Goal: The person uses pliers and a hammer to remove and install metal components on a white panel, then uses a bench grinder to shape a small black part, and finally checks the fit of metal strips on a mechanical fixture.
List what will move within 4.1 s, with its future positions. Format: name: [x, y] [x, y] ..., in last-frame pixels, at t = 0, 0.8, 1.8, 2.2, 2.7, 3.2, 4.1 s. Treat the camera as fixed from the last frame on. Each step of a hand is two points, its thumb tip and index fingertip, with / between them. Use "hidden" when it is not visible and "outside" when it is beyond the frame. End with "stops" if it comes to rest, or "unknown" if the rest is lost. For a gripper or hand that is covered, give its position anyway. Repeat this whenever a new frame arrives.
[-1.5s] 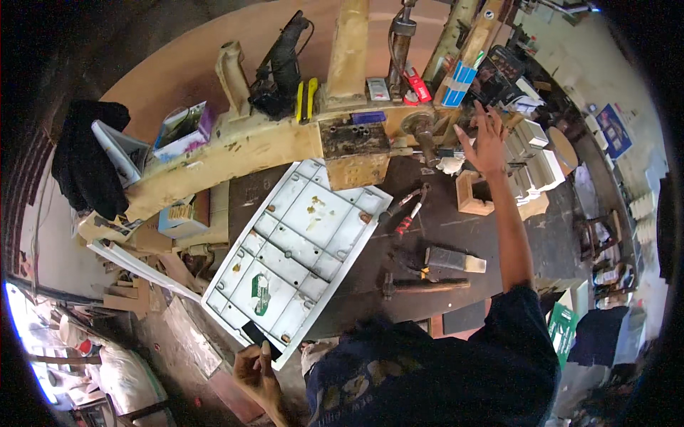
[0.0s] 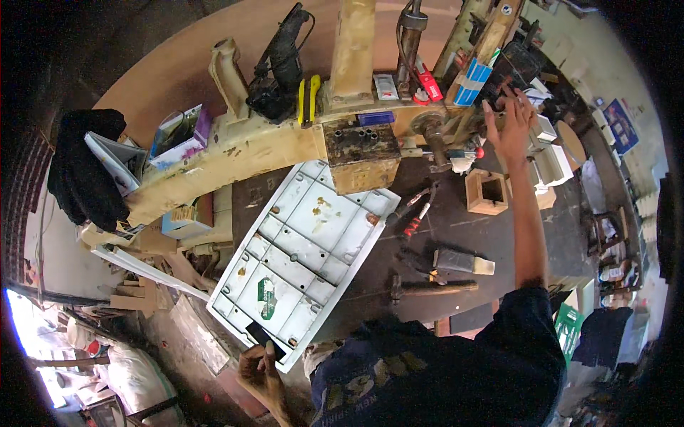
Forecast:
dark metal strip: [265, 342] [266, 342] [275, 347] [292, 366] [307, 348] [299, 346] [282, 354]
left hand: [270, 345]/[266, 350] [270, 346]/[270, 357] [275, 352]/[273, 351] [292, 365]/[287, 362] [308, 352]/[304, 352] [300, 351]/[297, 350] [281, 360]/[280, 361]
right hand: [489, 107]/[502, 97] [505, 93]/[526, 74] [303, 337]/[273, 326] [301, 349]/[285, 343] [393, 244]/[394, 231] [499, 104]/[511, 97] [384, 213]/[378, 205]

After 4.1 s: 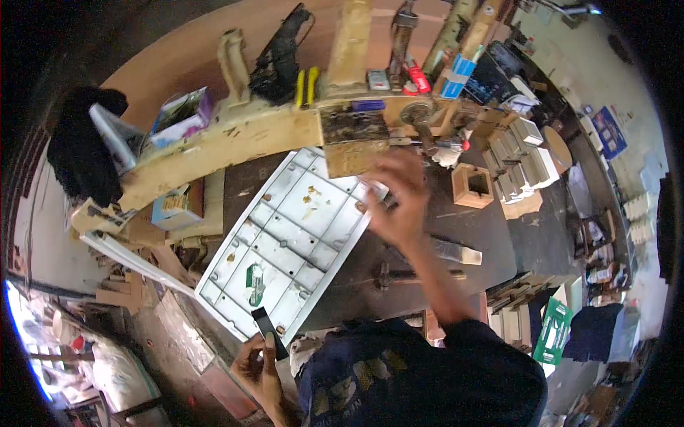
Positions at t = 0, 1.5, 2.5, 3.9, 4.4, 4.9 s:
dark metal strip: [269, 333] [108, 414] outside stops
curved steel shear lever: hidden [91, 425] outside outside outside [107, 426]
left hand: [269, 339]/[267, 341] [113, 421]/[113, 421] outside outside stops
right hand: [375, 186]/[369, 176] [100, 407]/[104, 408] [90, 422]/[83, 413] outside/[83, 421] stops

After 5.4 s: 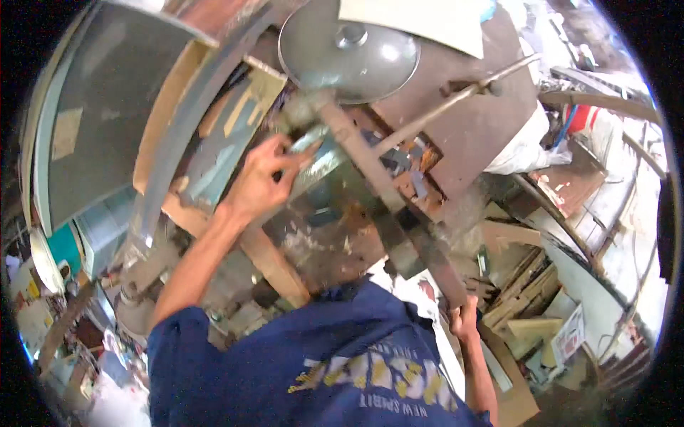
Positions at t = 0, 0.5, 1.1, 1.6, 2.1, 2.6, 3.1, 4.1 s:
dark metal strip: [308, 142] [302, 159] hidden hidden hidden hidden hidden hidden
small black metal piece: hidden hidden hidden [518, 343] outside outside outside [187, 421]
left hand: [299, 167]/[312, 155] [294, 168]/[299, 147] [284, 156]/[282, 143] [501, 333]/[523, 335] outside outside outside [195, 406]/[193, 401]
right hand: [444, 308]/[448, 289] [391, 153]/[393, 140] [350, 136]/[350, 112] [512, 340]/[552, 345] outside outside outside [189, 422]/[185, 421]

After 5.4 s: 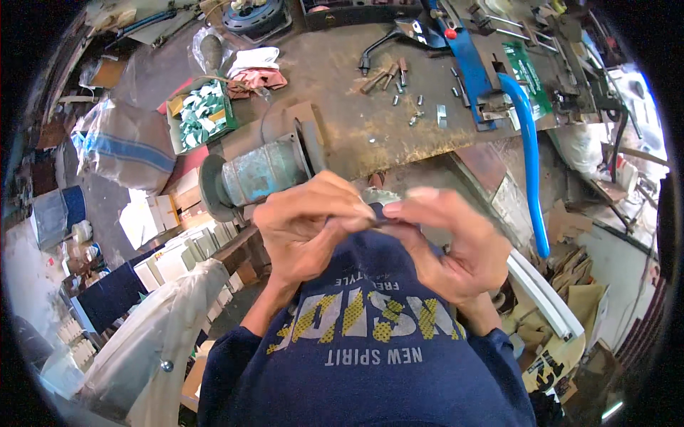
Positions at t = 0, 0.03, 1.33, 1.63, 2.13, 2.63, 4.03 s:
small black metal piece: [379, 222] [378, 209] [339, 176] [334, 174] [331, 173] [360, 168] [417, 170]
left hand: [360, 209]/[359, 201] [360, 205]/[359, 193] [249, 183]/[284, 196] [248, 184]/[283, 195] [247, 184]/[284, 194] [297, 202]/[309, 213] [392, 192]/[394, 169]
right hand: [391, 225]/[400, 194] [391, 224]/[397, 195] [351, 170]/[346, 163] [346, 174]/[342, 164] [344, 175]/[340, 166] [364, 165]/[366, 151] [406, 184]/[389, 167]

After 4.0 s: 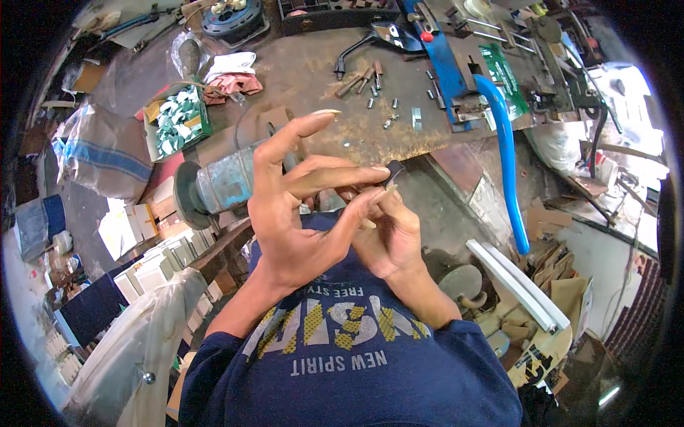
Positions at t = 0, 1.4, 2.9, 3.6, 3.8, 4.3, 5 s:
small black metal piece: [391, 172] [447, 22] [568, 72] [566, 301] [522, 348] [397, 377] [399, 376]
white ribbed panel: hidden hidden hidden [434, 382] [434, 382] [414, 373] [416, 367]
blue press lever: [508, 158] [494, 121] [504, 147] [504, 147] [504, 147] hidden hidden
left hand: [365, 195]/[367, 172] [443, 23]/[436, 4] [555, 74]/[559, 26] [559, 295]/[603, 273] [522, 338]/[559, 329] [466, 337]/[475, 347] [472, 312]/[471, 312]
right hand: [380, 186]/[362, 170] [516, 153]/[511, 173] [524, 162]/[533, 160] [555, 303]/[565, 308] [517, 352]/[519, 353] [399, 381]/[396, 375] [399, 377]/[394, 374]

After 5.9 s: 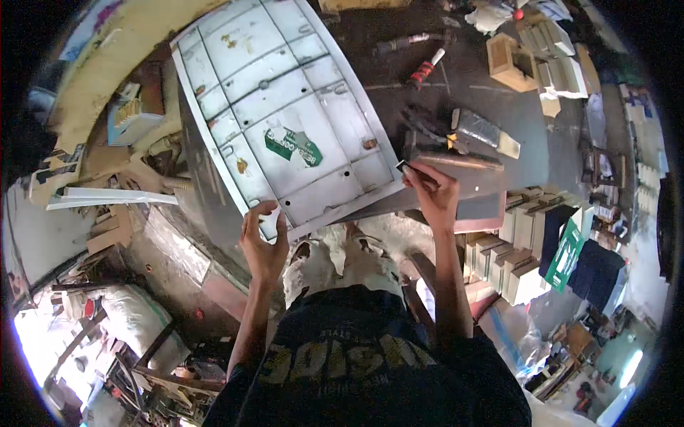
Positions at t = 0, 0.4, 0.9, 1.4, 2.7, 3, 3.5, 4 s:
small black metal piece: [402, 167] [375, 187] [371, 186] [370, 186] [372, 186] [372, 186] [372, 185] hidden
white ribbed panel: [276, 107] [289, 135] stops
pale block mallet with black wrapped grip: [485, 132] [485, 132] [485, 132] [485, 132] [461, 202] [412, 213] [469, 277] [383, 208]
left hand: [281, 213]/[273, 205] [340, 201]/[339, 176] [353, 201]/[353, 173] [359, 195]/[360, 166] [359, 197]/[360, 159] [330, 205]/[304, 157] [330, 225]/[310, 173] [325, 223]/[309, 177]
right hand: [408, 169]/[407, 163] [390, 189]/[380, 179] [395, 192]/[381, 180] [396, 192]/[383, 175] [430, 234]/[438, 216] [389, 250]/[424, 224] [380, 256]/[412, 230] [361, 243]/[404, 217]

